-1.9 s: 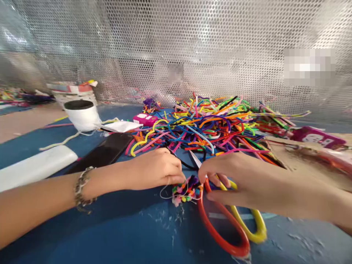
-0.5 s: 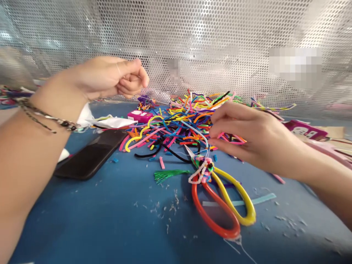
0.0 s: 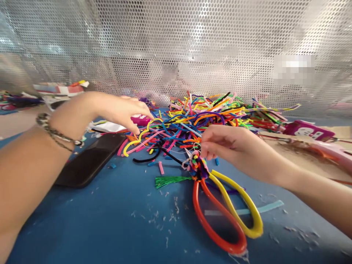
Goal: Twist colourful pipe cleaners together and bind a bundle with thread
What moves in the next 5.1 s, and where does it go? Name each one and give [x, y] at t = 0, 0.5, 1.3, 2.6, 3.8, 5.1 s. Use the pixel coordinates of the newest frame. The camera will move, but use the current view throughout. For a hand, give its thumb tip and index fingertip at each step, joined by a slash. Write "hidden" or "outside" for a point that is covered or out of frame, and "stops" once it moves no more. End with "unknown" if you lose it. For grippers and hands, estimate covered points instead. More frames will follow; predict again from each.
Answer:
multicoloured pipe cleaner bundle with green tassel: [197, 165] [199, 173] [203, 177] [207, 174] [207, 164] [202, 165]
thin white thread: [176, 141] [200, 155] [204, 166] [191, 150] [203, 147] [205, 143]
left hand: [139, 129]/[151, 121] [86, 71]/[106, 61] [205, 193]/[191, 173] [198, 138]/[199, 139] [209, 148]/[206, 146] [209, 139]/[208, 147]
right hand: [203, 146]/[205, 154] [204, 141]/[210, 152] [204, 136]/[210, 148] [207, 155]/[200, 147] [204, 141]/[203, 145] [208, 134]/[214, 136]

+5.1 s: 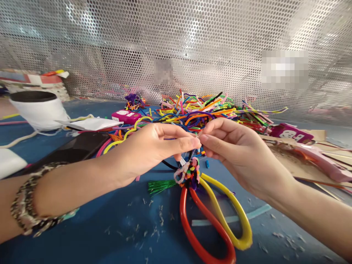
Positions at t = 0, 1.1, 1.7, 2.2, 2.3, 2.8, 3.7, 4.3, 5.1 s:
multicoloured pipe cleaner bundle with green tassel: [190, 172] [189, 169] [188, 167] [194, 173] [193, 174] [195, 177] [194, 181] [199, 179] [197, 179]
thin white thread: [195, 147] [190, 145] [190, 141] [185, 146] [186, 146] [189, 139] [191, 150] [196, 142] [196, 152]
left hand: [199, 142]/[197, 151] [194, 133]/[190, 139] [188, 130]/[186, 139] [188, 123]/[181, 140] [192, 123]/[182, 142] [192, 115]/[196, 126] [194, 135]/[194, 140] [200, 158]/[194, 138] [187, 148]/[186, 147]
right hand: [198, 136]/[205, 138] [198, 141]/[195, 140] [201, 143]/[194, 140] [204, 136]/[201, 134] [204, 136]/[203, 134] [202, 137]/[201, 135] [190, 154]/[193, 149] [194, 141]/[204, 142] [197, 141]/[188, 137]

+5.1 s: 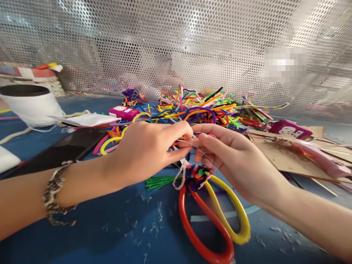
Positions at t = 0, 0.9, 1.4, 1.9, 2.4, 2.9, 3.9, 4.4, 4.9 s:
multicoloured pipe cleaner bundle with green tassel: [196, 176] [195, 176] [196, 174] [195, 175] [184, 152] [186, 138] [198, 169] [202, 170] [205, 172]
thin white thread: [195, 148] [195, 149] [198, 144] [211, 150] [197, 132] [176, 123] [200, 131] [195, 182] [187, 130]
left hand: [186, 145]/[185, 144] [193, 147]/[188, 152] [193, 140]/[189, 147] [191, 140]/[190, 150] [160, 107]/[143, 110] [147, 109]/[131, 106] [199, 136]/[186, 134] [220, 171]/[204, 184] [181, 104]/[192, 124]
right hand: [196, 137]/[187, 133] [196, 157]/[187, 156] [195, 149]/[192, 150] [216, 120]/[200, 139] [252, 91]/[262, 120] [243, 92]/[248, 120] [195, 132]/[194, 140] [190, 157]/[190, 117] [192, 161]/[180, 131]

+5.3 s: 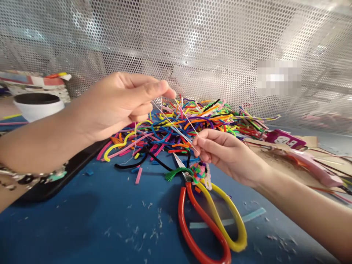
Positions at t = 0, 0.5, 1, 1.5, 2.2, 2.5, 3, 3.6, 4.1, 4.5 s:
multicoloured pipe cleaner bundle with green tassel: [200, 175] [198, 180] [191, 186] [191, 182] [187, 181] [189, 182] [190, 179] [190, 174] [191, 176] [190, 181]
thin white thread: [185, 121] [179, 133] [184, 152] [191, 153] [188, 152] [187, 154] [192, 152] [161, 156] [186, 154] [190, 157]
left hand: [164, 85]/[169, 100] [152, 74]/[169, 88] [180, 130]/[179, 122] [195, 154]/[186, 148] [190, 146]/[186, 152] [192, 147]/[186, 154] [190, 143]/[192, 142] [129, 107]/[132, 99] [181, 173]/[175, 163] [199, 167]/[201, 156]
right hand: [196, 142]/[197, 148] [188, 155]/[186, 164] [189, 154]/[187, 163] [192, 151]/[186, 160] [192, 156]/[181, 161] [188, 166]/[177, 170] [191, 152]/[187, 163] [196, 143]/[187, 150] [196, 144]/[185, 150] [191, 150]/[178, 153]

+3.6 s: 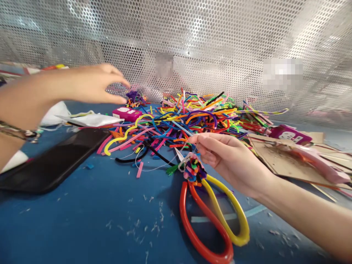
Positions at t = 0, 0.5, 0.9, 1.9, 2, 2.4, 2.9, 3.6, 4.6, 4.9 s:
multicoloured pipe cleaner bundle with green tassel: [193, 169] [194, 171] [193, 175] [192, 173] [193, 173] [192, 172] [188, 173] [189, 173] [166, 138] [169, 130]
thin white thread: [162, 150] [188, 148] [193, 151] [194, 144] [194, 144] [196, 145] [200, 143] [206, 138] [214, 118] [198, 113]
left hand: [128, 99]/[131, 91] [183, 167]/[177, 157] [202, 161]/[205, 150] [198, 148]/[193, 155] [197, 149]/[192, 155] [198, 146]/[188, 149] [198, 143]/[182, 147] [193, 136]/[184, 145] [163, 110]/[160, 114] [140, 84]/[136, 88]
right hand: [199, 137]/[189, 143] [200, 138]/[188, 144] [194, 144]/[181, 147] [196, 147]/[198, 136] [199, 150]/[194, 137] [195, 156]/[192, 156] [196, 156]/[196, 151] [213, 129]/[206, 141] unknown

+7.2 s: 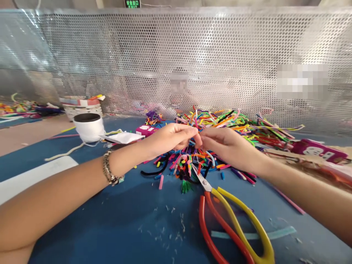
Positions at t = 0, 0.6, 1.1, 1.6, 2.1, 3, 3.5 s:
multicoloured pipe cleaner bundle with green tassel: [186, 164] [184, 164] [187, 164] [191, 164] [191, 163] [195, 155] [194, 155]
thin white thread: [195, 144] [189, 143] [188, 141] [186, 145] [190, 145] [196, 140] [193, 141]
left hand: [197, 129]/[198, 146] [193, 126]/[199, 141] [187, 126]/[194, 136] [192, 135]/[198, 137] [195, 132]/[204, 129] [196, 138]/[193, 137] [192, 135]/[191, 139]
right hand: [198, 141]/[198, 147] [184, 150]/[187, 152] [189, 144]/[190, 149] [193, 137]/[194, 147] [189, 145]/[187, 152] [199, 133]/[204, 148] [196, 142]/[188, 138]

